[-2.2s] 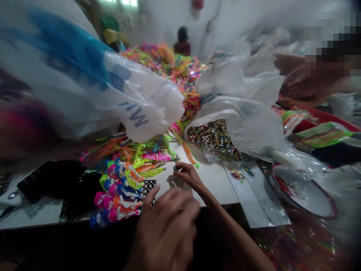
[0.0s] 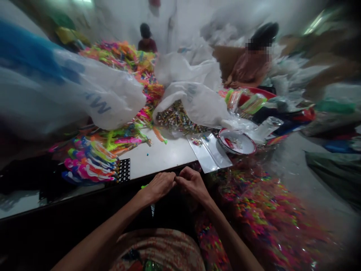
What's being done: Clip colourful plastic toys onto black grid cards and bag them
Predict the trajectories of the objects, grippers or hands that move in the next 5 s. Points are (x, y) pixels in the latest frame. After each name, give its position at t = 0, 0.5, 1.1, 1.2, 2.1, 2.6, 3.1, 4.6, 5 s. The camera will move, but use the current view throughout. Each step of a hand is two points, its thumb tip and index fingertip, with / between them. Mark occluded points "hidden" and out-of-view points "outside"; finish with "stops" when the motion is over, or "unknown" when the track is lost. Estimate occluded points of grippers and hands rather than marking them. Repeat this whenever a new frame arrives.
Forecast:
neon yellow plastic toy: (144, 187) (152, 190) (135, 160) (132, 160) (109, 172) (112, 170) stops
orange and white plastic toy: hidden hidden hidden hidden (109, 140) (120, 147) (122, 140) (101, 145) (101, 145)
green and white plastic toy: hidden hidden (143, 136) (143, 136) (143, 136) (143, 136) (143, 136) (149, 142) (148, 159)
left hand: (177, 184)/(174, 183) (174, 179)/(172, 187) (143, 166)/(144, 170) (132, 172)/(133, 167) (100, 159)/(102, 152) (98, 156)/(101, 154) (100, 155)/(102, 152) (101, 152)/(103, 143) (102, 153)/(104, 143)
right hand: (175, 177)/(181, 179) (174, 181)/(165, 173) (147, 174)/(144, 174) (141, 173)/(139, 175) (126, 174)/(116, 158) (142, 151)/(138, 150) (144, 162)/(142, 162) (154, 145)/(154, 145) (150, 162)/(155, 161)

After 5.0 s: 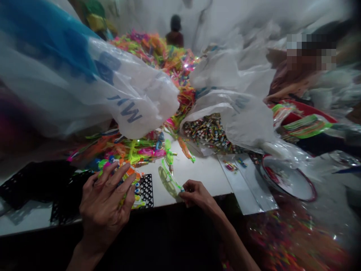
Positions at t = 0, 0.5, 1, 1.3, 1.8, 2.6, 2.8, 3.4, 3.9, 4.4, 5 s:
green and white plastic toy: (171, 178) (149, 169) (157, 167) (136, 186) hidden hidden hidden hidden hidden hidden hidden
neon green plastic toy: (169, 154) (169, 154) (169, 154) (169, 154) (164, 157) (153, 174) (158, 171) (136, 188) hidden hidden hidden
pink plastic toy: (153, 153) (153, 153) (153, 153) (153, 153) (153, 153) (153, 153) (153, 153) (153, 153) (154, 153) (158, 167) (138, 189)
left hand: (131, 186)/(136, 175) (131, 186)/(136, 175) (130, 186)/(135, 174) (135, 186)/(139, 171) (134, 182)/(139, 168) (134, 185)/(138, 169) (134, 185)/(138, 169) (140, 185)/(141, 168) (132, 180)/(137, 168) stops
right hand: (181, 193)/(185, 190) (162, 184)/(162, 182) (150, 180)/(149, 180) (146, 183)/(143, 181) (172, 170)/(173, 171) (146, 186)/(150, 185) (143, 187)/(145, 187) (146, 186)/(143, 184) (172, 153)/(169, 155) (151, 185)/(152, 186) (144, 188)/(143, 189)

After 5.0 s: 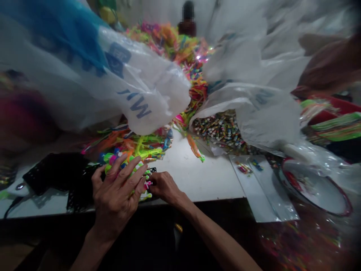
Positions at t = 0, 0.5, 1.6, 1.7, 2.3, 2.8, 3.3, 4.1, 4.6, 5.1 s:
yellow-green plastic toy: (149, 153) (151, 149) (160, 167) (155, 170) (140, 170) hidden hidden hidden hidden hidden
orange and white plastic toy: hidden hidden hidden hidden (144, 160) (168, 161) (160, 157) (156, 166) (144, 175) (144, 180)
left hand: (142, 176)/(148, 164) (140, 176)/(145, 163) (139, 178)/(145, 165) (142, 180)/(145, 165) (132, 179)/(134, 173) (133, 177)/(134, 171) (133, 178)/(134, 171) (133, 179)/(134, 171) (144, 186)/(136, 166) (136, 182)/(140, 175)
right hand: (152, 184)/(151, 184) (167, 149)/(163, 151) (155, 186)/(155, 189) (155, 187)/(156, 191) (156, 160)/(154, 159) (186, 174)/(184, 171) (166, 179)/(166, 179) (159, 189)/(155, 183) (157, 200)/(149, 189) (153, 199)/(150, 195)

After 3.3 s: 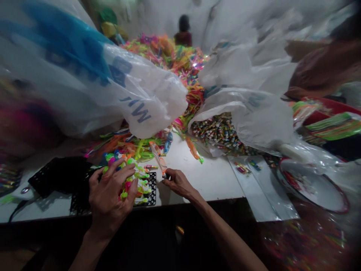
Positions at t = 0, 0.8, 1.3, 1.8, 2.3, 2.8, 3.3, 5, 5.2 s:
orange and white plastic toy: (160, 160) (156, 169) (144, 177) (145, 182) (154, 173) (157, 189) (182, 201) (181, 209) (180, 205)
left hand: (134, 179)/(135, 171) (135, 180)/(135, 172) (144, 186)/(137, 167) (137, 182)/(141, 175) (145, 187)/(136, 164) (176, 209)/(155, 181) (204, 220)/(189, 196) unknown
right hand: (166, 182)/(166, 181) (159, 191)/(155, 185) (158, 201)/(149, 191) (153, 200)/(150, 197) (162, 195)/(158, 192) (184, 239)/(179, 233) (199, 244)/(191, 242) (199, 260)/(195, 251) (200, 258)/(196, 249)

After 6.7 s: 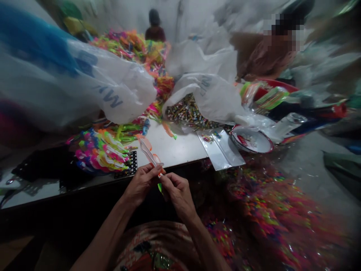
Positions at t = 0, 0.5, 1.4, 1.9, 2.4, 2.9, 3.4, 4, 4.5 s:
orange and white plastic toy: (151, 154) (155, 154) (144, 146) (143, 145) (137, 148) (119, 161) hidden hidden hidden
lime green plastic toy: (160, 187) (160, 187) (160, 187) (160, 187) (160, 187) (160, 187) (160, 185) (156, 159) (153, 160)
left hand: (164, 167)/(163, 173) (165, 167)/(165, 173) (107, 154)/(111, 138) (109, 152)/(116, 139) (108, 155)/(115, 144) (115, 152)/(118, 144) (114, 151)/(117, 145) (113, 149)/(115, 145) (113, 150)/(117, 142)
right hand: (161, 176)/(160, 188) (162, 178)/(161, 180) (136, 163)/(137, 163) (131, 160)/(132, 161) (131, 162)/(130, 163) (131, 167)/(130, 170) (150, 171)/(151, 170) (152, 157)/(155, 155) (162, 164)/(161, 164)

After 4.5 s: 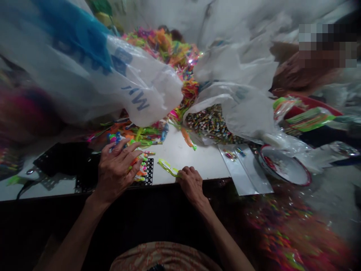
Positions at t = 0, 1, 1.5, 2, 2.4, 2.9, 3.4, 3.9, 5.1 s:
lime green plastic toy: (168, 169) (144, 181) (140, 175) hidden hidden hidden hidden hidden hidden
yellow-green plastic toy: (148, 142) (148, 142) (148, 142) (151, 144) (158, 148) (164, 156) (141, 169) hidden hidden
blue and white plastic toy: (164, 133) (164, 133) (164, 133) (164, 133) (164, 133) (164, 133) (164, 133) (164, 133) (142, 171)
left hand: (139, 160)/(144, 152) (148, 171)/(144, 153) (143, 162)/(144, 154) (141, 160)/(142, 156) (142, 159)/(143, 156) (142, 161)/(140, 160) (142, 159)/(149, 150) (140, 159)/(148, 150) (139, 162)/(148, 151)
right hand: (181, 177)/(179, 176) (153, 183)/(150, 183) (155, 182)/(149, 180) (170, 149)/(166, 149) (170, 168)/(168, 164) (151, 173)/(150, 172) (151, 178)/(150, 180) (172, 123)/(167, 123) (151, 172)/(148, 173)

